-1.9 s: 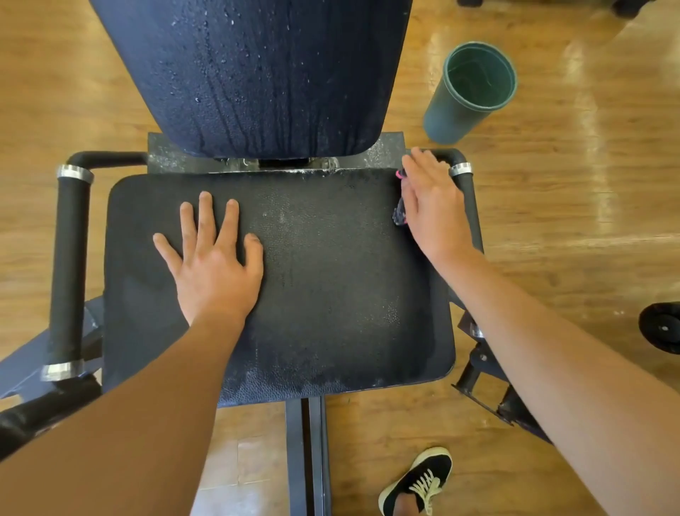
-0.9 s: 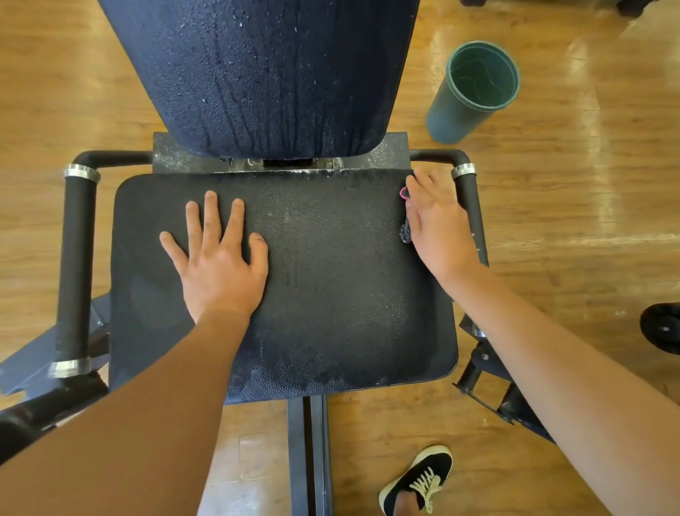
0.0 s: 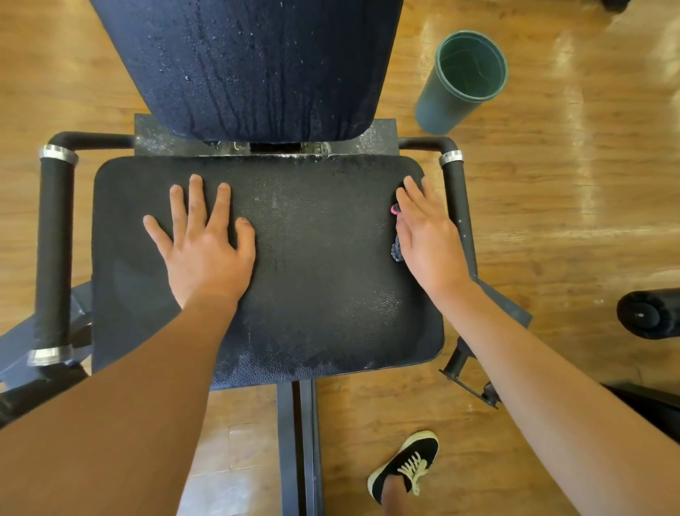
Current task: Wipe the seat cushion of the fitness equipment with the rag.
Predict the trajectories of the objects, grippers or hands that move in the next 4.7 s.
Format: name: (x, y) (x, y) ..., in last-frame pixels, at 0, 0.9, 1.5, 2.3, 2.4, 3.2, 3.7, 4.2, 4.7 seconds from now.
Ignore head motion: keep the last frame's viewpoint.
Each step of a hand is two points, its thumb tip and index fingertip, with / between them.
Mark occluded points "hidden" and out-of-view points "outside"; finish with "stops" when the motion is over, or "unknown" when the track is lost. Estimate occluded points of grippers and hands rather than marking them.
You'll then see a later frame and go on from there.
pink and dark gray rag: (397, 240) (399, 298) (400, 327) (407, 358) (416, 332) (402, 222) (406, 223) (406, 250) (412, 296)
right hand: (405, 217)/(405, 194) (410, 276)/(406, 252) (410, 302)/(407, 276) (413, 330)/(410, 301) (423, 303)/(421, 275) (416, 202)/(416, 180) (419, 205)/(416, 185) (416, 229)/(418, 206) (420, 272)/(422, 243)

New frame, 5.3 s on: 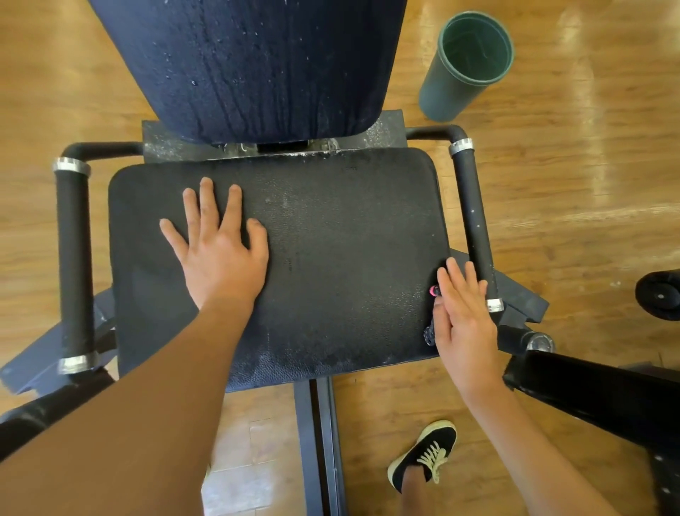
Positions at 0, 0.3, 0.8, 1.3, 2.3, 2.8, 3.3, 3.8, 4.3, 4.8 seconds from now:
pink and dark gray rag: (431, 325) (430, 309) (430, 343) (387, 208) (383, 161) (341, 162) (330, 157) (293, 158) (290, 155) (264, 158)
left hand: (244, 219)/(228, 188) (244, 220)/(228, 189) (246, 220)/(231, 188) (238, 229)/(217, 192) (229, 222)/(196, 190) stops
right hand: (442, 299)/(444, 269) (441, 288)/(444, 258) (441, 322)/(444, 292) (400, 184)/(397, 171) (373, 175)/(399, 136) (355, 187)/(356, 154) (348, 180)/(343, 149) (319, 183)/(308, 152) (319, 180)/(300, 150) (296, 184)/(275, 151)

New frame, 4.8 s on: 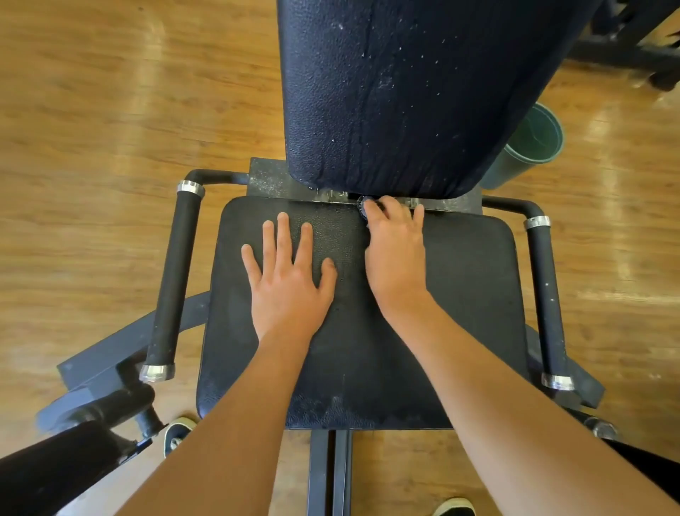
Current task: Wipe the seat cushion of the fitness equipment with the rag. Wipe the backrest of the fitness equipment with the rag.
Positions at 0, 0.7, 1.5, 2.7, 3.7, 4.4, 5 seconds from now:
pink and dark gray rag: (363, 206) (389, 207) (300, 199) (340, 247) (457, 331) (471, 354) (457, 376)
left hand: (323, 258)/(299, 224) (295, 280)/(281, 245) (292, 288)/(279, 252) (288, 286)/(277, 250) (309, 294)/(305, 259) (319, 304)/(318, 264) (316, 303)/(319, 266)
right hand: (388, 234)/(374, 201) (414, 231)/(403, 202) (307, 221)/(304, 202) (344, 263)/(344, 242) (467, 349)/(465, 315) (478, 373)/(472, 340) (452, 385)/(455, 351)

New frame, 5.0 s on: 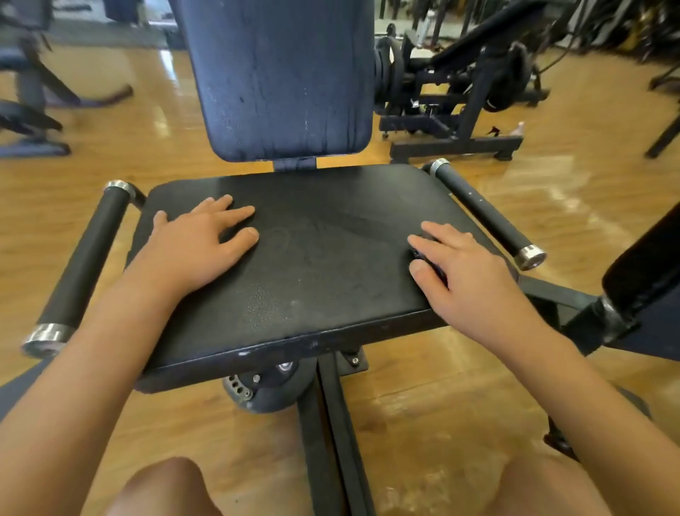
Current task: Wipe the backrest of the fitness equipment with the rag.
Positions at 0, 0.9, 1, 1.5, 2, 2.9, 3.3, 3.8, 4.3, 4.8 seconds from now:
pink and dark gray rag: (422, 256) (449, 252) (410, 263) (414, 266) (349, 285) (317, 280) (296, 292) (333, 303) (280, 307) (283, 303)
left hand: (254, 226)/(253, 205) (233, 265)/(239, 234) (234, 264)/(239, 234) (232, 265)/(236, 235) (232, 265)/(235, 236) (230, 264)/(234, 235) (223, 254)/(222, 227) (366, 294)/(343, 245) (273, 310)/(274, 270) (260, 310)/(262, 287)
right hand: (420, 260)/(410, 238) (453, 258)/(437, 243) (422, 264)/(404, 247) (421, 270)/(406, 254) (335, 282)/(335, 257) (322, 293)/(325, 266) (276, 279)/(278, 224) (369, 267)/(364, 224) (378, 269)/(376, 242) (388, 300)/(401, 248)

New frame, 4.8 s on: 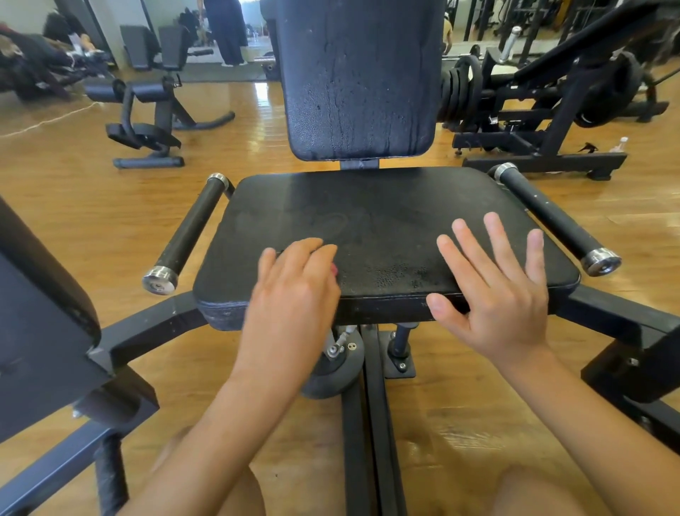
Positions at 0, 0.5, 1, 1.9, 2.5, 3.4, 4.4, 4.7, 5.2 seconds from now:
pink and dark gray rag: (333, 270) (341, 265) (300, 267) (274, 270) (256, 272) outside outside outside outside
left hand: (312, 273)/(316, 253) (344, 279)/(351, 256) (285, 274)/(295, 254) (296, 269)/(307, 248) (247, 270)/(258, 251) outside outside outside outside
right hand: (430, 280)/(448, 234) (430, 276)/(447, 235) (432, 281)/(445, 241) (434, 280)/(444, 247) (433, 280)/(440, 249) (394, 23)/(401, 3) outside outside outside

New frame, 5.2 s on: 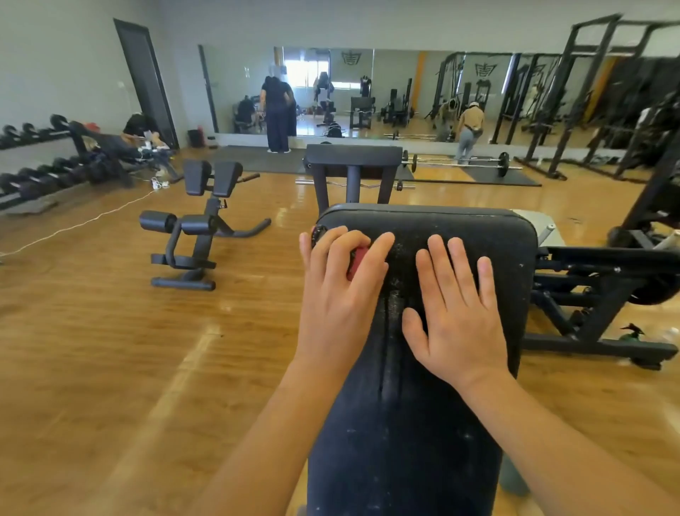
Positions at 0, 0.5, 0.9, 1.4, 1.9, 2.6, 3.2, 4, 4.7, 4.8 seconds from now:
pink and dark gray rag: (350, 257) (361, 268) (362, 256) (342, 245) (343, 264) (344, 284) (342, 290) (338, 311) (339, 345) (339, 331)
left hand: (372, 262)/(375, 233) (373, 260)/(340, 216) (364, 245)/(352, 202) (340, 247)/(317, 199) (337, 260)/(313, 215) (340, 283)/(315, 239) (337, 284)/(310, 241) (338, 307)/(312, 264) (340, 336)/(313, 296) (340, 322)/(313, 281)

